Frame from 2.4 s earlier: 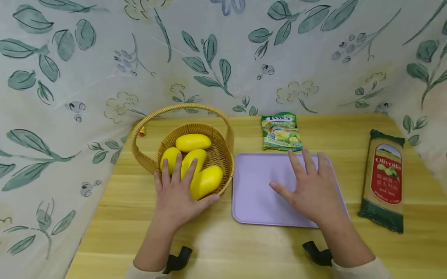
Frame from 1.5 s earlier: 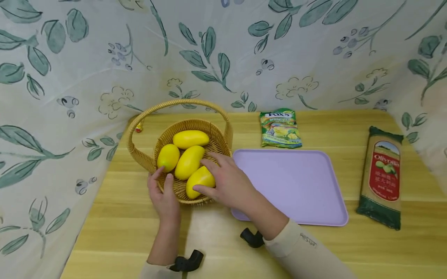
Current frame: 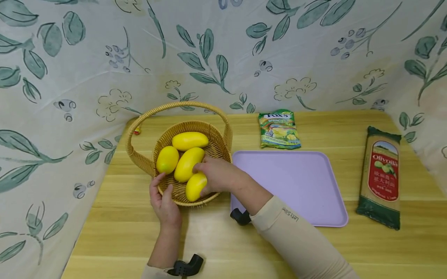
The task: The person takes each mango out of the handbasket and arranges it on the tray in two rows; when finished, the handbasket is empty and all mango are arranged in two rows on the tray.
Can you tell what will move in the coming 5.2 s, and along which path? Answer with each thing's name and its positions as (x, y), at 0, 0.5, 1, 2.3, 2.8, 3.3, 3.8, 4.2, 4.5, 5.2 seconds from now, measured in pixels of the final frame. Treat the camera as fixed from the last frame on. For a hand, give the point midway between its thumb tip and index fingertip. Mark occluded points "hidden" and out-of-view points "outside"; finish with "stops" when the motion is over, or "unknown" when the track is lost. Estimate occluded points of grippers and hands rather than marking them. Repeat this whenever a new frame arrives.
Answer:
yellow mango: (198, 184) (197, 184) (215, 168) (248, 161) (243, 159) (242, 157) stops
right hand: (200, 185) (199, 182) (215, 168) (249, 147) (246, 147) (246, 146) (245, 146) (246, 145) (250, 143) (219, 166)

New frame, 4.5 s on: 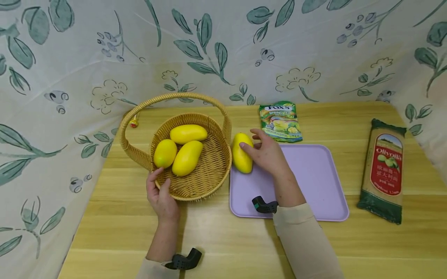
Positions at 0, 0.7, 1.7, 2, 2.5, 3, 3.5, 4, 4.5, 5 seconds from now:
yellow mango: (187, 158) (187, 158) (187, 158) (183, 161) (183, 161) (183, 157) (190, 152) (212, 166) (237, 190) (278, 152)
right hand: (250, 137) (218, 161) (179, 169) (182, 166) (186, 163) (185, 158) (193, 153) (214, 165) (238, 181) (288, 128)

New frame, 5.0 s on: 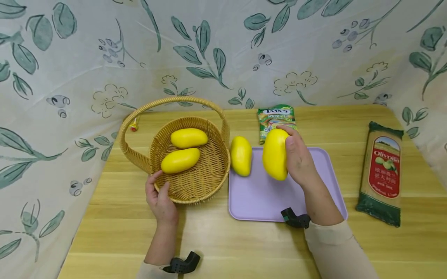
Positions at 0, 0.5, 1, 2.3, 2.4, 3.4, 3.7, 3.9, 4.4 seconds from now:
yellow mango: (276, 154) (283, 152) (285, 156) (286, 156) stops
right hand: (285, 131) (287, 134) (289, 140) (294, 138) (295, 138) (202, 181) (179, 174) (174, 168) (170, 167)

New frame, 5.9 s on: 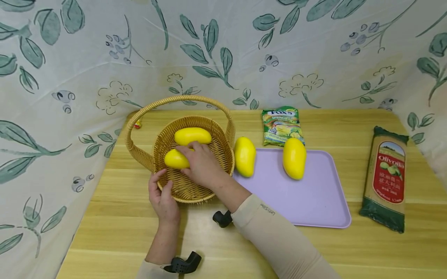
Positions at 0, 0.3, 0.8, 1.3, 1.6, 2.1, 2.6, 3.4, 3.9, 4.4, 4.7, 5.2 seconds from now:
yellow mango: (180, 159) (180, 148) (190, 148) (224, 163) (241, 180) (248, 190) (243, 200) (242, 199) (245, 180) stops
right hand: (182, 158) (183, 147) (191, 147) (222, 158) (239, 174) (250, 173) (243, 183) (243, 182) (245, 177) (206, 192) (183, 173) (178, 149)

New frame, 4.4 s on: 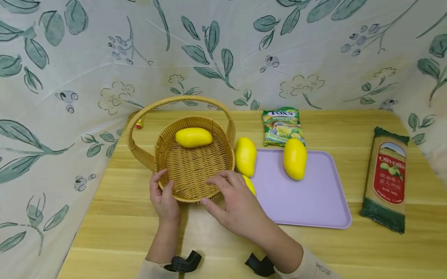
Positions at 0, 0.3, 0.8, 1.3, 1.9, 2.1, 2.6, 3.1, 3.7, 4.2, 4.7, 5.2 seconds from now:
yellow mango: (193, 137) (193, 137) (193, 137) (190, 136) (190, 136) (190, 136) (188, 140) (186, 149) (185, 148) (177, 153) (209, 182) (262, 192)
right hand: (207, 192) (184, 172) (180, 149) (184, 144) (186, 144) (187, 145) (189, 145) (187, 150) (184, 149) (178, 155) (210, 186) (267, 181)

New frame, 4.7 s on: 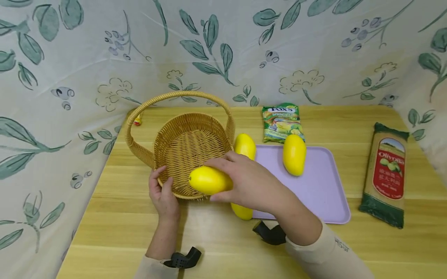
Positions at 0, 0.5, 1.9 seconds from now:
yellow mango: (210, 180) (262, 189) (294, 197)
right hand: (210, 184) (267, 178) (304, 182)

